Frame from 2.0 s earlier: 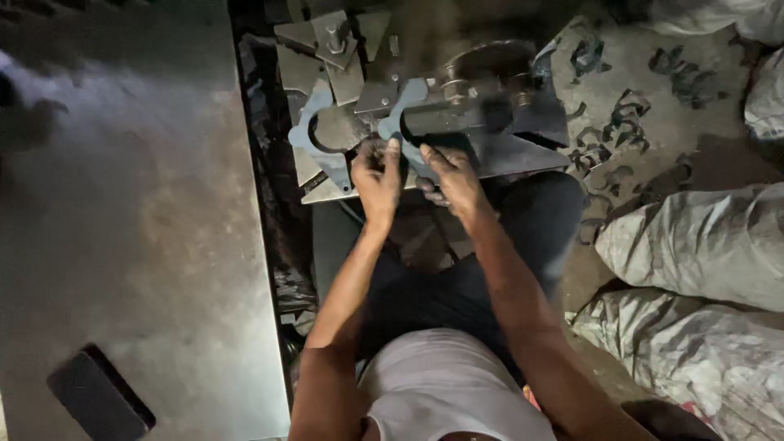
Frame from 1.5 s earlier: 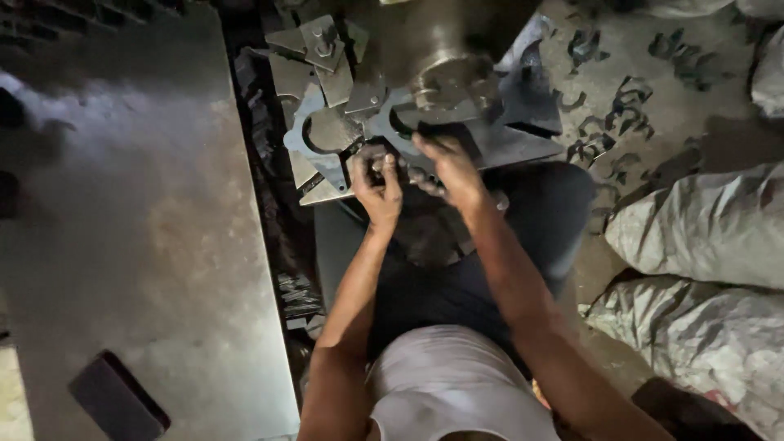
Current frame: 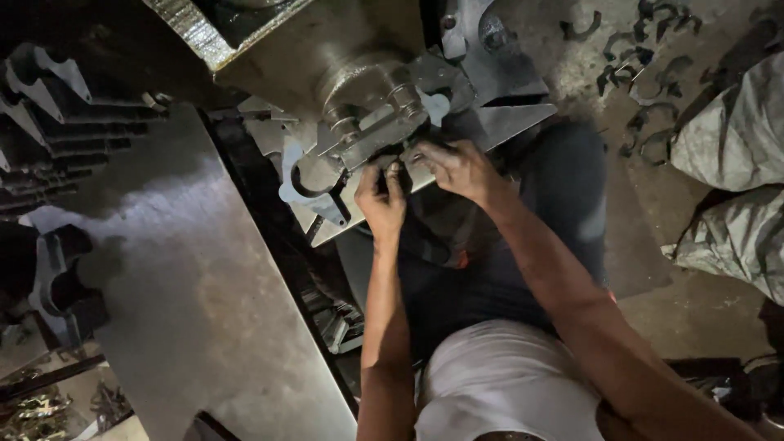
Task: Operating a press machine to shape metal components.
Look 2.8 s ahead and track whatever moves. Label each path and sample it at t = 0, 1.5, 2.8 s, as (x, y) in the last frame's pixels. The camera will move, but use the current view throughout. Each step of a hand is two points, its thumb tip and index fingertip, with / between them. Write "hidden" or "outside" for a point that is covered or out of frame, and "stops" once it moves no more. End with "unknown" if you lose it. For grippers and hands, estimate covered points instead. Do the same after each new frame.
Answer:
curved flat metal bracket: (423, 104) (390, 118) (512, 64)
left hand: (391, 167)/(391, 164) (374, 168)/(370, 163) (283, 195)/(272, 206)
right hand: (430, 159)/(419, 144) (447, 126)/(429, 110) (509, 92)/(514, 73)

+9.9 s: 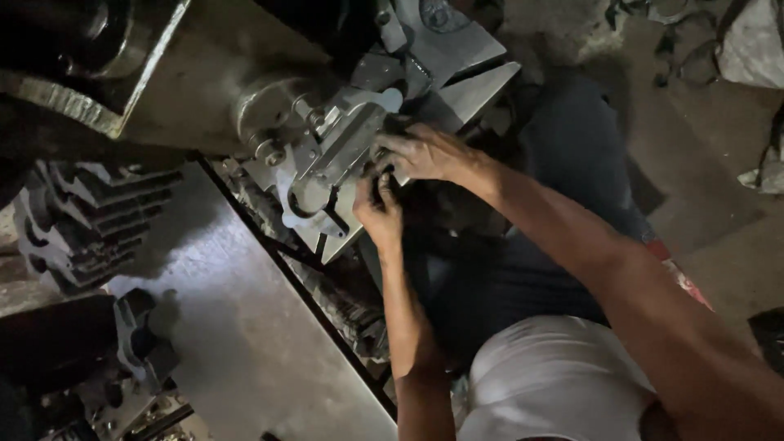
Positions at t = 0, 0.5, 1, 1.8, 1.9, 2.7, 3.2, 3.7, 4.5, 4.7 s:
curved flat metal bracket: (374, 102) (374, 104) (374, 119) (357, 132) (358, 129) (370, 137) (468, 41) hidden hidden hidden
curved flat metal bracket: (292, 216) (292, 216) (292, 216) (292, 216) (292, 216) (292, 216) (299, 235) (365, 200) (338, 192) (334, 194)
left hand: (382, 176)/(382, 167) (386, 176)/(386, 166) (395, 175)/(385, 158) (359, 185)/(355, 182) (356, 184)/(356, 181) (346, 195)/(330, 191) (301, 229)/(299, 236) (369, 198)/(371, 200) (370, 203)/(365, 207) (371, 204)/(361, 204)
right hand: (394, 159)/(380, 140) (395, 163)/(381, 151) (386, 147)/(381, 116) (404, 130)/(384, 117) (399, 130)/(386, 116) (398, 135)/(398, 108) (472, 65)/(483, 48) (408, 204)/(410, 201) (378, 180)/(384, 194) (373, 175)/(379, 190)

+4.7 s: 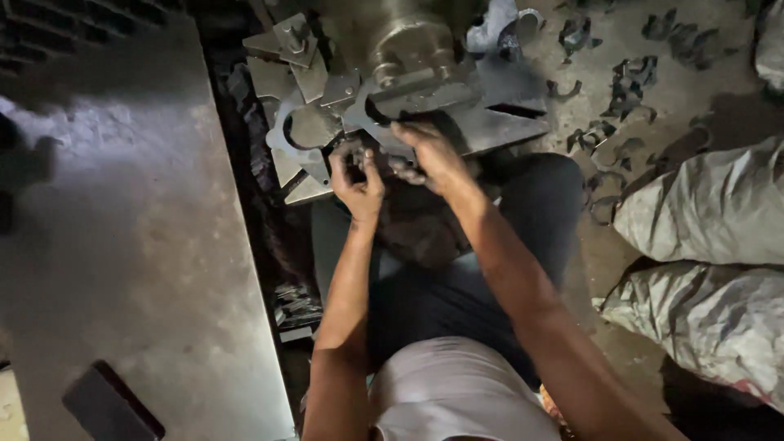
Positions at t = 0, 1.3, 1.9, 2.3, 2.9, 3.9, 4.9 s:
curved flat metal bracket: (358, 116) (416, 116) (441, 91) (438, 101) (396, 79) (412, 113) hidden
curved flat metal bracket: (278, 138) (278, 138) (278, 138) (278, 138) (278, 138) (278, 138) (364, 153)
left hand: (368, 152)/(358, 146) (387, 139)/(387, 137) (387, 145)/(389, 135) (397, 152)/(394, 139) (384, 127)/(358, 97) (351, 153)/(328, 131) (366, 156)/(357, 158)
right hand: (395, 126)/(389, 143) (417, 181)/(400, 168) (409, 154)/(405, 138) (425, 129)/(468, 82) (431, 125)/(435, 100) (435, 121)/(448, 108) (404, 179)/(396, 191)

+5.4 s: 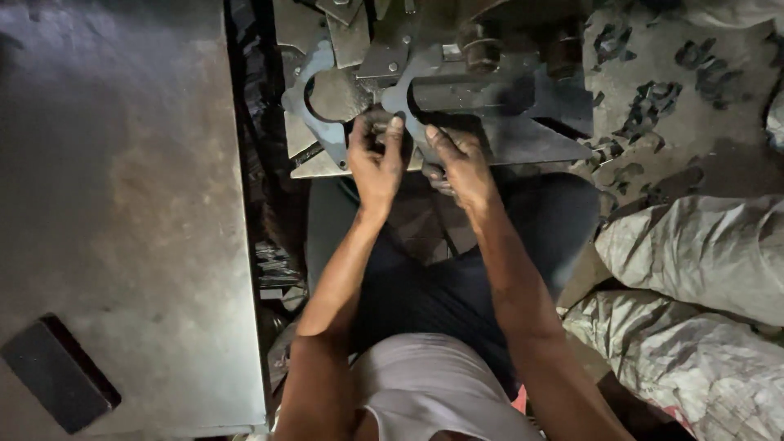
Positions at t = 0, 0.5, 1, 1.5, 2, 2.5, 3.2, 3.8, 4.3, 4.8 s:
curved flat metal bracket: (397, 100) (437, 107) (418, 104) (494, 75) (501, 77) (504, 85) (469, 63) (460, 77) (469, 85) (547, 112)
curved flat metal bracket: (295, 102) (295, 102) (295, 102) (295, 102) (295, 102) (295, 102) (295, 102) (295, 102) (302, 70) (282, 82)
left hand: (397, 120)/(393, 122) (389, 134)/(379, 130) (380, 92)/(382, 77) (406, 115)/(410, 108) (408, 121)/(410, 117) (434, 122)/(452, 100) (398, 117)/(394, 103) (393, 113)/(391, 106) (316, 104)/(278, 77) (264, 88)/(240, 88)
right hand: (430, 129)/(422, 144) (464, 108)/(434, 136) (472, 107)/(456, 101) (441, 135)/(432, 116) (434, 134)/(432, 114) (469, 112)/(490, 92) (477, 114)/(480, 87) (471, 108)/(474, 96) (464, 102)/(488, 79) (555, 102)/(526, 107)

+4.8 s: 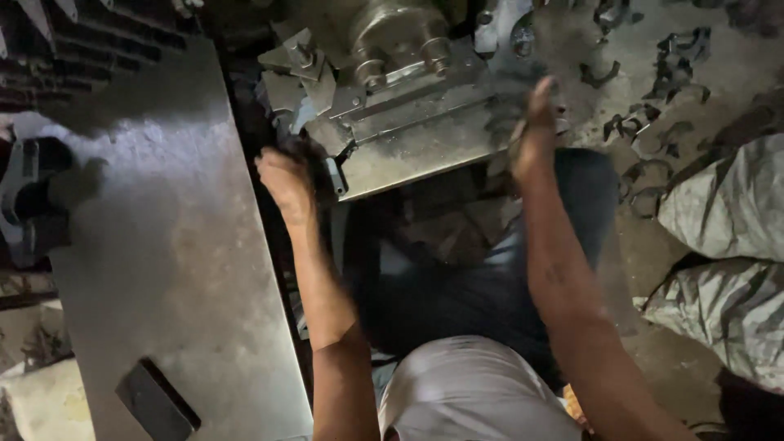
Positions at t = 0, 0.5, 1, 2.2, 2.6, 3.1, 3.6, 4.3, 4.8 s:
curved flat metal bracket: (300, 137) (338, 167) (371, 128) (400, 111) (396, 114) (443, 80) (428, 96) (397, 70) (392, 80)
left hand: (289, 146)/(272, 152) (315, 132)/(300, 141) (370, 139)/(371, 151) (380, 132)/(374, 105) (388, 131)/(386, 124) (398, 144)/(399, 133) (409, 149)/(407, 141) (378, 120)/(358, 100) (372, 128)/(367, 126)
right hand: (543, 77)/(520, 92) (405, 165)/(404, 175) (412, 152)/(411, 172) (446, 109)/(439, 115) (427, 151)/(417, 150) (421, 144)/(415, 124) (407, 123)/(442, 76) (437, 114)/(439, 88) (443, 103)/(435, 86)

